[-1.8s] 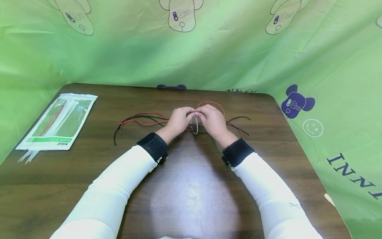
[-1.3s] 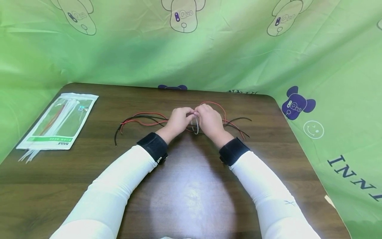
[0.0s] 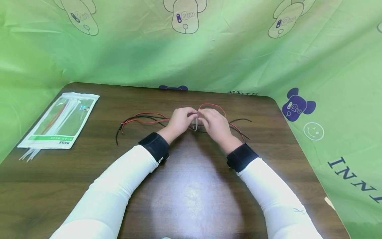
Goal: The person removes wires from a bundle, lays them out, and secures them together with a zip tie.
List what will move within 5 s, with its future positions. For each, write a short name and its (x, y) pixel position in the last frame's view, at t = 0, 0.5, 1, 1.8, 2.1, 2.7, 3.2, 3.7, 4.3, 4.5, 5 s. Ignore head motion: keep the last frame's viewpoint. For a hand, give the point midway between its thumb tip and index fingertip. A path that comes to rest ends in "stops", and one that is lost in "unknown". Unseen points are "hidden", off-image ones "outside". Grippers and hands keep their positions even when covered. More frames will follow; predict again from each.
white zip tie: (196, 126) (197, 127) (196, 127) (193, 126) (192, 125) (191, 121) (192, 120) (192, 123) (195, 124) (196, 124) (191, 137)
left hand: (198, 114) (199, 116) (199, 118) (196, 118) (195, 118) (192, 119) (191, 120) (188, 121) (188, 124) stops
right hand: (199, 115) (199, 116) (201, 117) (200, 118) (200, 118) (201, 117) (201, 120) (200, 126) (204, 127) (207, 125) (197, 149)

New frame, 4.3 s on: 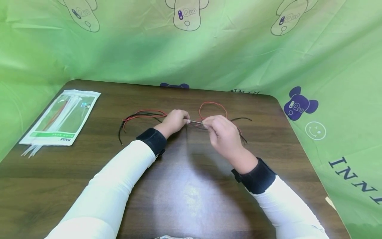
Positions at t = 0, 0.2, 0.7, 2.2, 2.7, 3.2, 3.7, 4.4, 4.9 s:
white zip tie: (196, 122) (197, 122) (192, 135) (190, 143) (191, 144) (192, 144) (192, 143) (196, 141) (195, 140)
left hand: (189, 122) (190, 126) (188, 124) (189, 115) (189, 118) (187, 125) (181, 125) (165, 122) (151, 121)
right hand: (205, 125) (208, 123) (198, 147) (190, 120) (192, 125) (193, 124) (194, 122) (200, 120) (199, 119)

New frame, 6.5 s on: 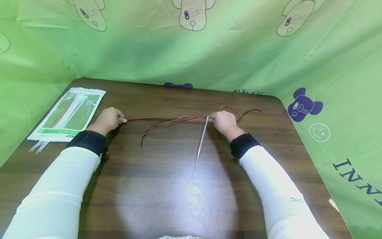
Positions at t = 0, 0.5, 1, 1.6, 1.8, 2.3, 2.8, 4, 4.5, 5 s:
bundle of red and black wires: (202, 118) (204, 118) (203, 117) (202, 116) (202, 117) (201, 117) (197, 117) (194, 117) stops
white zip tie: (202, 139) (203, 139) (203, 138) (200, 139) (200, 139) (203, 138) (193, 139) (187, 138) (190, 137) (192, 137)
left hand: (120, 121) (117, 123) (134, 103) (203, 115) (205, 118) (202, 118) (195, 117) (191, 116) stops
right hand: (210, 120) (211, 120) (210, 119) (207, 119) (206, 120) (204, 119) (205, 118) (206, 117) (188, 125) (189, 125)

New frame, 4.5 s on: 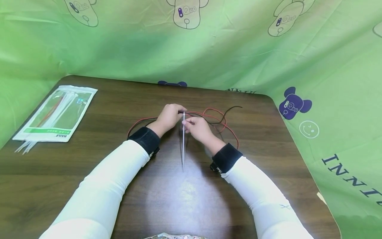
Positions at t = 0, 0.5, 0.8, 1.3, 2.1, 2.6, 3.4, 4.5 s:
white zip tie: (184, 135) (186, 135) (186, 135) (186, 134) (186, 134) (186, 134) (185, 137) (175, 144)
right hand: (183, 123) (183, 123) (183, 123) (184, 123) (183, 123) (183, 124) (181, 128) (195, 123)

